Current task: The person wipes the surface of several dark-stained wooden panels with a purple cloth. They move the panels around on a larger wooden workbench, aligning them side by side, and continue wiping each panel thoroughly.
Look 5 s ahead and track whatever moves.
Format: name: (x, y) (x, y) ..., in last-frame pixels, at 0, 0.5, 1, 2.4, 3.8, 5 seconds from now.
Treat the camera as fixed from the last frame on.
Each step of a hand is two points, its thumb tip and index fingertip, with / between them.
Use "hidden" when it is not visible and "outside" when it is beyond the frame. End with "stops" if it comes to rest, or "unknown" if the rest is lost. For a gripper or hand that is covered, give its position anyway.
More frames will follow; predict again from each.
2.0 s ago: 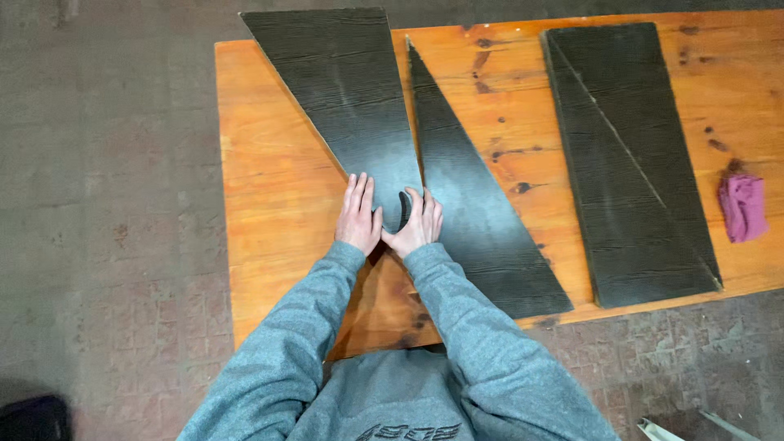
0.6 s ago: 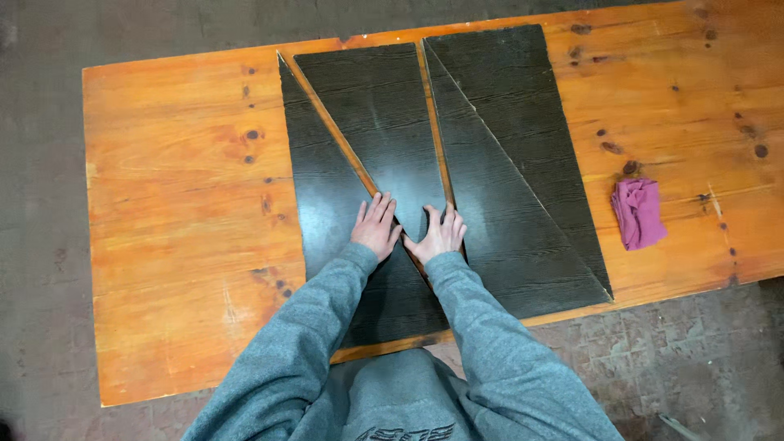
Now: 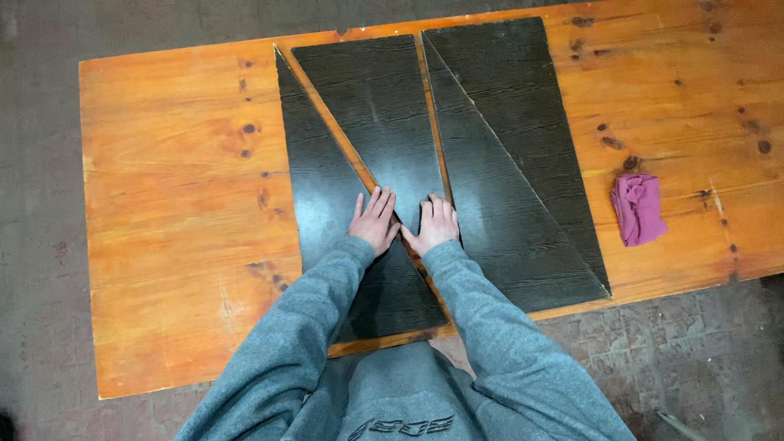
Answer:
dark triangular wooden panel: (339, 239) (339, 239) (344, 244) (367, 249) (365, 252) (363, 255)
left hand: (400, 225)/(395, 195) (404, 225)/(401, 194) (364, 235)/(352, 204) (400, 242)/(382, 210) (384, 238)/(373, 214) (353, 276)/(345, 249)
right hand: (402, 229)/(422, 204) (407, 227)/(427, 201) (369, 250)/(390, 204) (400, 254)/(417, 209) (398, 254)/(414, 207) (398, 249)/(413, 203)

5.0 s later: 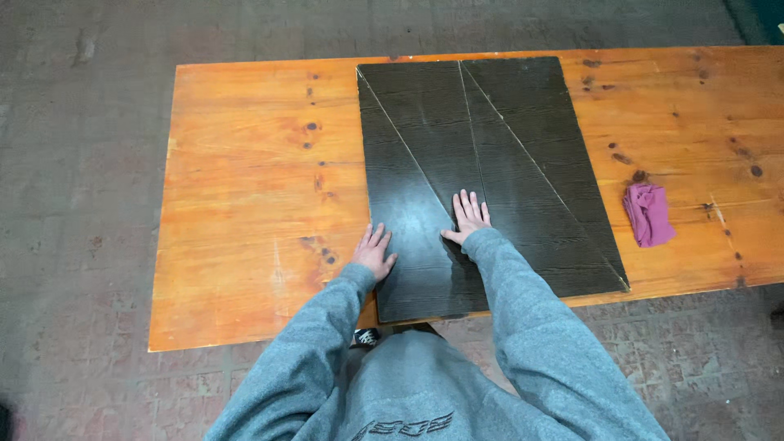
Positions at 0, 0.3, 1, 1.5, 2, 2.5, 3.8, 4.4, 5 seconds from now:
purple cloth: (648, 214) (648, 214) (648, 214) (649, 203) (581, 163) (456, 154) (397, 61) (402, 110) (388, 71)
left hand: (397, 256)/(390, 233) (400, 247)/(392, 229) (577, 226)/(573, 205) (588, 220)/(588, 201) (515, 199)/(509, 182) (380, 175)/(374, 162) (368, 124)/(367, 105) stops
right hand: (439, 234)/(453, 195) (441, 234)/(455, 196) (607, 215)/(616, 194) (633, 213)/(635, 186) (581, 178)/(570, 158) (462, 171)/(446, 150) (391, 66)/(385, 51) (403, 126)/(389, 105) (383, 90)/(375, 68)

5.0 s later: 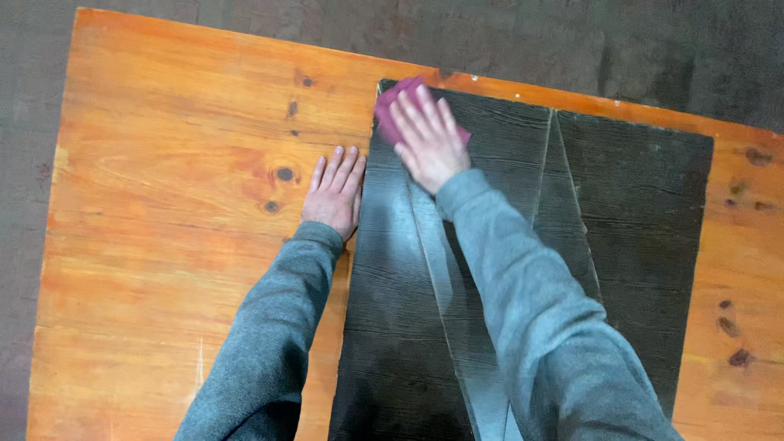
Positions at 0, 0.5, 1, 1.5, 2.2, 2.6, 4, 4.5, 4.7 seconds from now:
purple cloth: (413, 115) (471, 169) (454, 129) (546, 144) (456, 227) (458, 137) (428, 252) (474, 175) (444, 215)
left hand: (360, 186)/(364, 157) (359, 185)/(365, 155) (358, 184)/(365, 154) (359, 183)/(366, 154) (355, 187)/(362, 158) (350, 213)/(353, 183) (355, 217)/(356, 183) stops
right hand: (395, 146)/(390, 105) (454, 198)/(447, 162) (429, 162)/(426, 123) (512, 165)/(522, 127) (448, 256)/(436, 226) (439, 164)/(444, 126) (415, 284)/(410, 247) (448, 202)/(455, 163) (423, 246)/(424, 207)

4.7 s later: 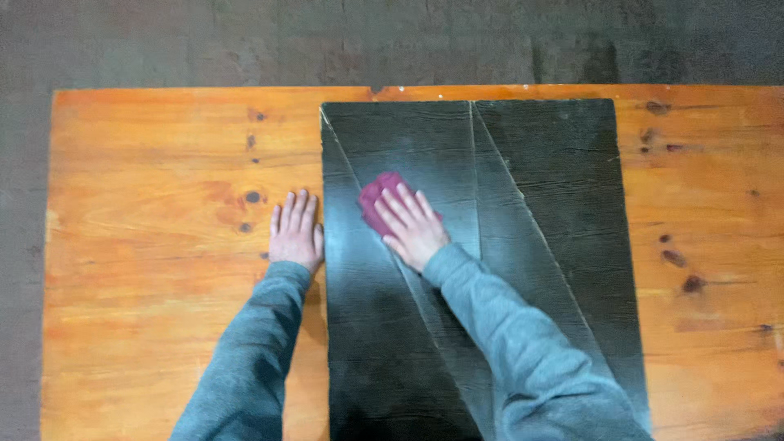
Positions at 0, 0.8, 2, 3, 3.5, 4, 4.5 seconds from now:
purple cloth: (390, 203) (438, 186) (350, 338) (381, 301) (432, 217) (405, 278) (464, 201)
left hand: (319, 225)/(315, 195) (316, 255)/(310, 227) (324, 289)/(311, 261) stops
right hand: (383, 238)/(375, 202) (422, 216)/(423, 180) (357, 366)/(331, 348) (386, 334)/(369, 304) (425, 246)/(423, 213) (402, 314)/(391, 282) (447, 230)/(449, 197)

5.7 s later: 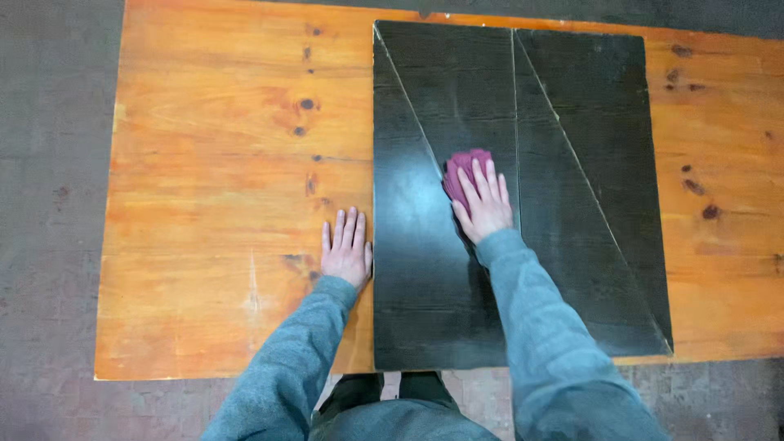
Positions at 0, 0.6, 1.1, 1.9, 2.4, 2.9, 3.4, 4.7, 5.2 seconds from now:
purple cloth: (470, 179) (396, 271) (444, 193) (494, 220) (458, 210) (518, 200) (467, 216) (472, 260) (467, 303)
left hand: (368, 244)/(363, 214) (369, 250)/(363, 219) (369, 250)/(363, 219) (368, 250)/(364, 219) (368, 250)/(365, 220) (366, 250)/(364, 220) (367, 246)/(365, 219) (369, 301)/(361, 271) (369, 302)/(361, 272)
right hand: (453, 202)/(458, 169) (387, 303)/(376, 271) (425, 218)/(433, 186) (488, 255)/(497, 222) (449, 239)/(450, 209) (502, 217)/(514, 184) (466, 238)/(462, 208) (452, 279)/(462, 247) (456, 336)/(456, 304)

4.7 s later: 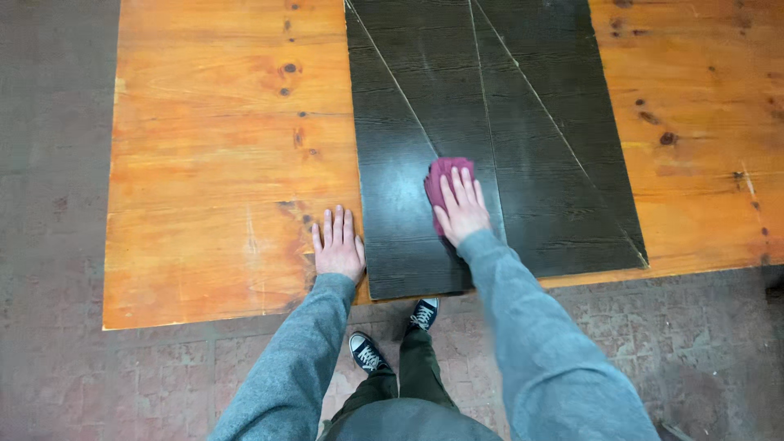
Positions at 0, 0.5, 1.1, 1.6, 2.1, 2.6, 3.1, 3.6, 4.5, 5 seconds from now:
purple cloth: (451, 186) (451, 231) (471, 148) (461, 219) (471, 225) (372, 267) (406, 241) (384, 252) (533, 102) (544, 61)
left hand: (359, 238)/(349, 209) (359, 237)/(350, 209) (359, 238)/(351, 210) (359, 239)/(351, 211) (359, 264)/(352, 235) (362, 268)/(351, 238) (362, 265)/(353, 237) (362, 268)/(353, 238) (461, 133)/(454, 113) (473, 72)/(464, 47)
right hand: (434, 207)/(441, 176) (443, 262)/(440, 233) (457, 168)/(460, 137) (451, 247)/(448, 212) (451, 246)/(460, 213) (363, 301)/(356, 265) (390, 265)/(395, 227) (394, 284)/(374, 253) (539, 132)/(530, 100) (533, 80)/(537, 50)

